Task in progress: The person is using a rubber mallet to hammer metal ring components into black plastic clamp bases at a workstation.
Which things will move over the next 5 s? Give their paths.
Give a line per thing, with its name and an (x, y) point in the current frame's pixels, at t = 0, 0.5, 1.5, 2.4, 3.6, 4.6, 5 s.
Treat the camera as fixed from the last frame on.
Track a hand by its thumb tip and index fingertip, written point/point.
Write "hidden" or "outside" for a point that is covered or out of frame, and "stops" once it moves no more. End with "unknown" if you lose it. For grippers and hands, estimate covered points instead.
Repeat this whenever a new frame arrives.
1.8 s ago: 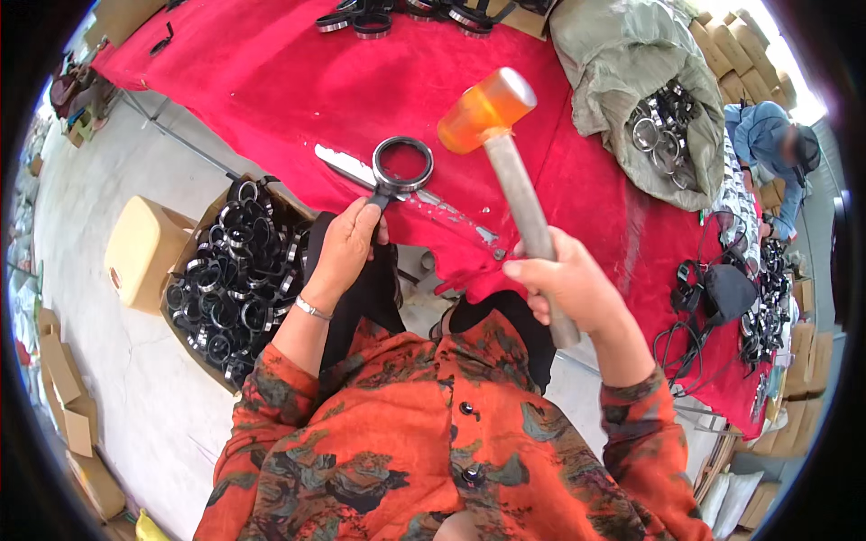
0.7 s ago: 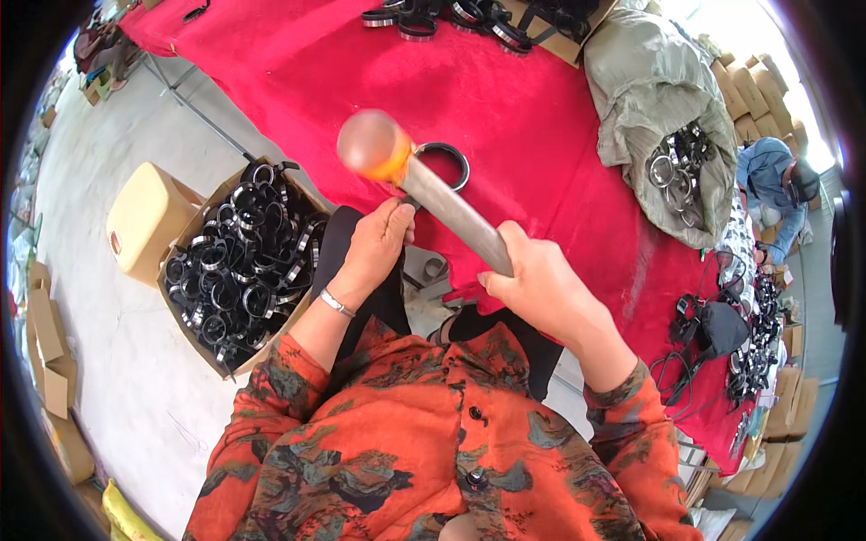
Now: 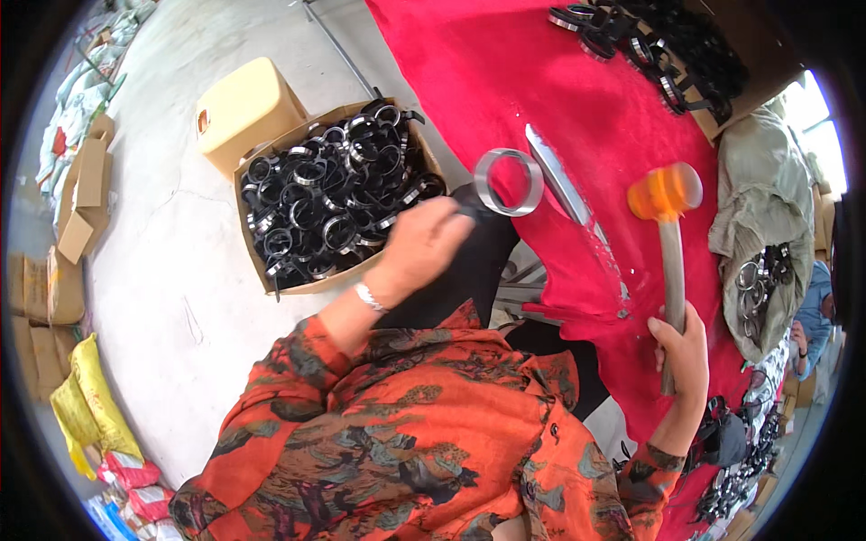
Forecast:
orange rubber mallet with wooden handle: (670, 237) (670, 240) (658, 272) (654, 268) (659, 274) (672, 281) (665, 282)
black clamp with metal ring: (507, 183) (322, 173) hidden hidden hidden hidden hidden
bunch of black clamps with metal rings: (622, 43) (622, 43) (623, 55) (666, 146) stops
left hand: (465, 221)/(455, 224) (343, 200)/(334, 192) (624, 19)/(604, 15) (703, 80)/(686, 65) (666, 82)/(663, 74) (561, 11)/(560, 10) (584, 117)/(595, 109)
right hand: (654, 323)/(663, 315) (651, 321)/(656, 315) (653, 342)/(644, 329) (654, 343)/(644, 328) (678, 351)/(651, 326) (668, 353)/(646, 335) (650, 348)/(632, 329)

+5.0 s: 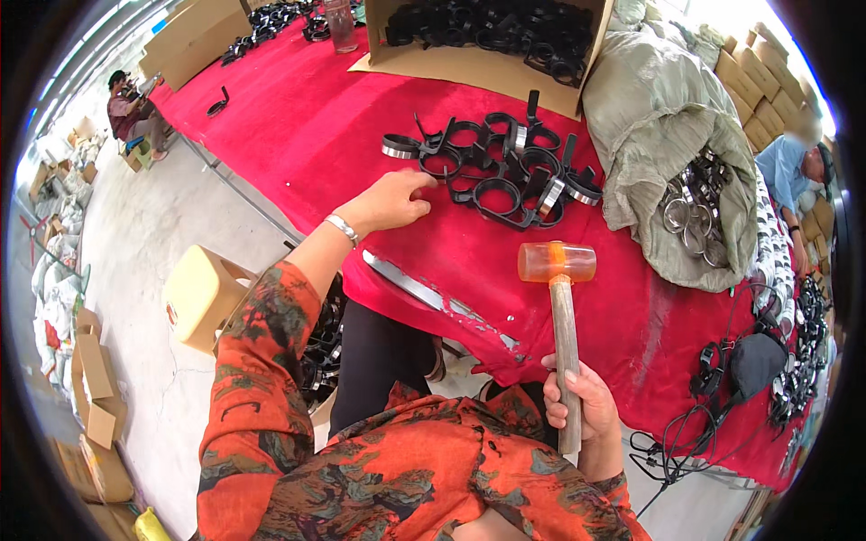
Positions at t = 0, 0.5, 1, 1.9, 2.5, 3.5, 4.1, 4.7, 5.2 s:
orange rubber mallet with wooden handle: (562, 303) (562, 303) (559, 309) (554, 312) (543, 316) (500, 346) (499, 318) (412, 284) (479, 225)
black clamp with metal ring: hidden hidden hidden (403, 146) (403, 227) (409, 258) (420, 265) (430, 262) (423, 275)
black clamp with metal ring: hidden hidden (401, 158) (520, 275) stops
left hand: (423, 202)/(432, 185) (458, 127)/(456, 117) (296, 136)/(300, 128) (406, 154)/(405, 154) (382, 270)/(390, 268) (387, 290)/(394, 307) (402, 303)/(409, 316) (406, 306)/(412, 321) (403, 312)/(409, 326)
right hand: (571, 371)/(550, 360) (565, 372)/(544, 360) (546, 358)/(532, 357) (547, 363)/(529, 356) (548, 385)/(533, 369) (516, 428)/(516, 394) (506, 396)/(530, 370) (471, 353)/(497, 331) (502, 319)/(535, 310)

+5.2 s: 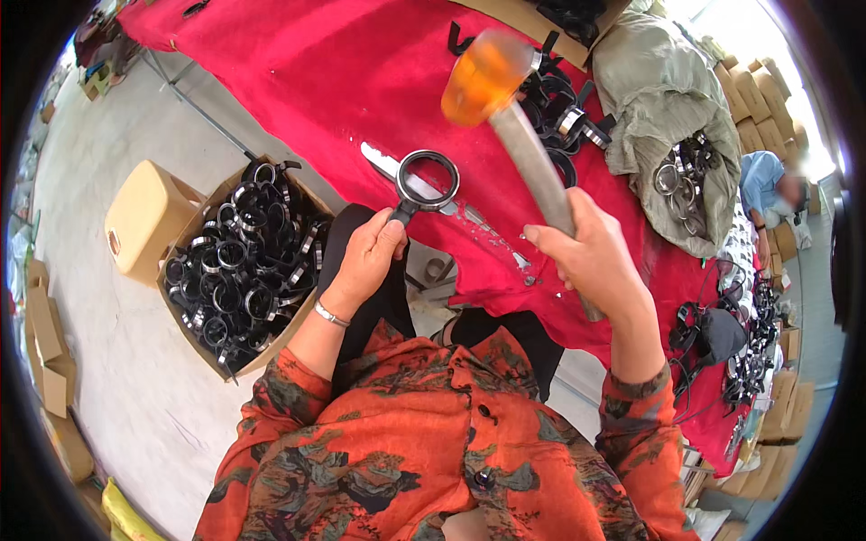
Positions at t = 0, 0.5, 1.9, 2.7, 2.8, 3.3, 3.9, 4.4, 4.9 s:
orange rubber mallet with wooden handle: (514, 130) (492, 82) (515, 172) (531, 182) (540, 221) (558, 211) (536, 244) (523, 242) (525, 218)
black clamp with metal ring: (426, 181) (424, 177) (424, 177) (432, 171) (442, 168) (245, 215) hidden hidden hidden
black clamp with metal ring: (563, 169) (563, 169) (563, 169) (563, 169) (563, 169) (563, 169) (542, 160) (530, 155) (486, 55)
left hand: (399, 221)/(401, 240) (397, 217)/(399, 236) (400, 216)/(402, 236) (405, 213)/(408, 235) (420, 207)/(420, 229) (250, 237)/(251, 249) (598, 202)/(615, 178) (508, 206)/(509, 190) (437, 63)/(448, 56)
right hand: (529, 233)/(558, 230) (510, 217)/(542, 204) (539, 255)/(563, 245) (539, 278)/(563, 257) (534, 310)/(557, 299) (559, 290)/(578, 290) (536, 294)/(559, 285) (525, 300)/(542, 279) (530, 303)/(546, 283)

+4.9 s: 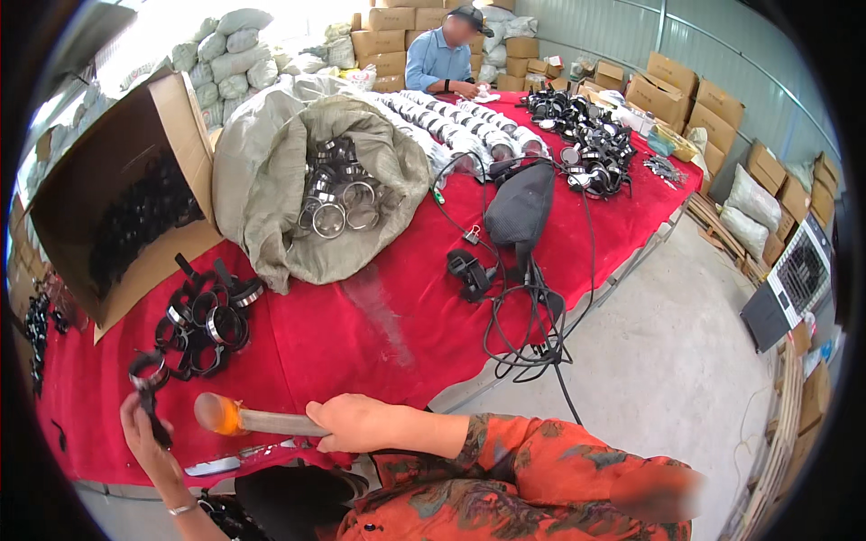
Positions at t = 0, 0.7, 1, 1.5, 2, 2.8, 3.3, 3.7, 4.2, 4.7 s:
orange rubber mallet with wooden handle: (260, 421) (259, 415) (259, 416) (259, 416) (255, 421) (256, 413) (237, 445) (205, 408) (236, 397) (247, 405)
black clamp with metal ring: (149, 372) (215, 449) (217, 445) (215, 445) (219, 445) (222, 439) (225, 449) (225, 437) stops
left hand: (145, 407)/(144, 394) (229, 483)/(242, 490) (227, 477)/(240, 478) (228, 477)/(243, 474) (228, 478)/(242, 473) (238, 472)/(250, 469) stops
right hand: (328, 449)/(327, 422) (325, 444)/(332, 417) (324, 443)/(331, 417) (323, 444)/(330, 416) (321, 469)/(327, 442) (316, 474)/(326, 450) (293, 486)/(294, 456) (264, 459)/(270, 428) (275, 443)/(294, 429) (301, 459)/(317, 442)

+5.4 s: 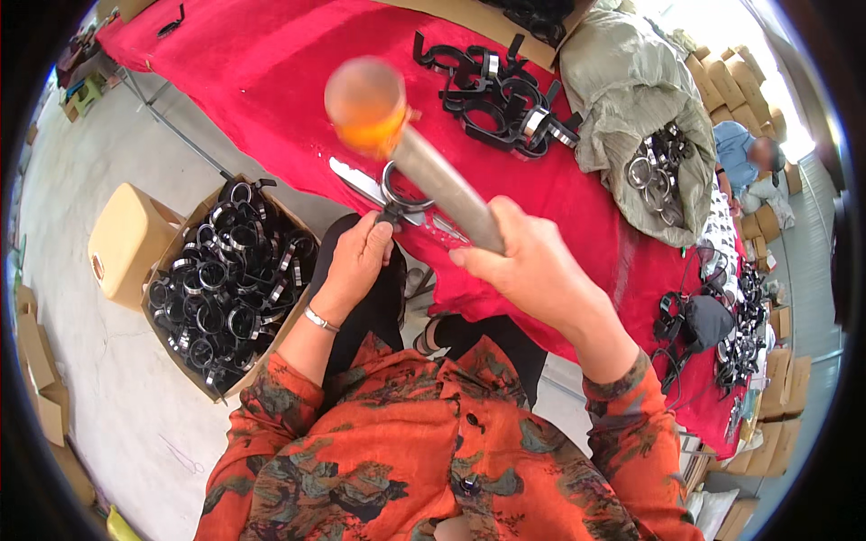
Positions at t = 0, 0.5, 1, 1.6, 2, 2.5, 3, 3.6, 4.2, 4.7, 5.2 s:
orange rubber mallet with wooden handle: (413, 157) (479, 107) (498, 192) (536, 175) (470, 170) (431, 191) (582, 224) (538, 225) stops
black clamp with metal ring: (407, 185) (410, 187) (410, 183) (405, 183) (409, 183) (405, 202) (247, 237) hidden hidden hidden hidden
black clamp with metal ring: hidden hidden hidden hidden hidden hidden hidden (533, 96) (533, 96) (500, 88) (487, 71)
left hand: (389, 222)/(392, 233) (386, 225)/(388, 237) (387, 222)/(392, 232) (385, 225)/(392, 232) (388, 223)/(395, 231) (386, 230)/(388, 234) (229, 254)/(228, 252) (245, 130)/(241, 131) (483, 135)/(518, 105) (440, 127)/(455, 100) (398, 63)/(411, 67)
right hand: (464, 252)/(492, 233) (491, 219)/(521, 211) (494, 277)/(505, 271) (527, 269)/(532, 267) (481, 248)/(502, 243) (482, 275)/(510, 249) (591, 285)/(607, 276) (550, 283)/(571, 281) (540, 279)/(558, 272) stops

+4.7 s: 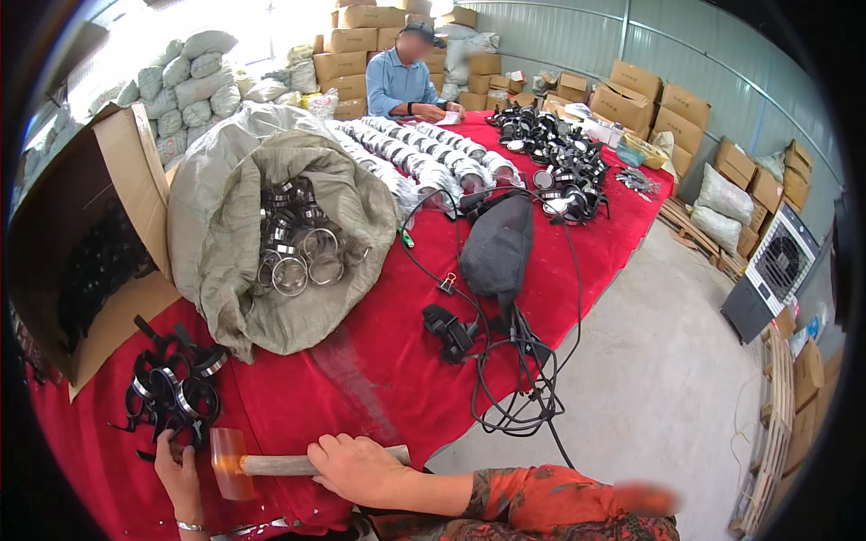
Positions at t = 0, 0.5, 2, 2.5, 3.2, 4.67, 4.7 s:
orange rubber mallet with wooden handle: (268, 465) (268, 464) (267, 462) (240, 486) (263, 498) (158, 462) (170, 469)
black clamp with metal ring: (164, 390) (141, 409) (211, 525) stops
left hand: (183, 451)/(166, 427) (125, 468)/(130, 459) outside outside/(239, 538) (233, 539)/(248, 536) stops
right hand: (321, 476)/(322, 456) (322, 476)/(322, 456) (322, 472)/(327, 453) (299, 510)/(307, 502) (320, 533)/(324, 519) (220, 510)/(240, 501) (229, 514)/(249, 505)

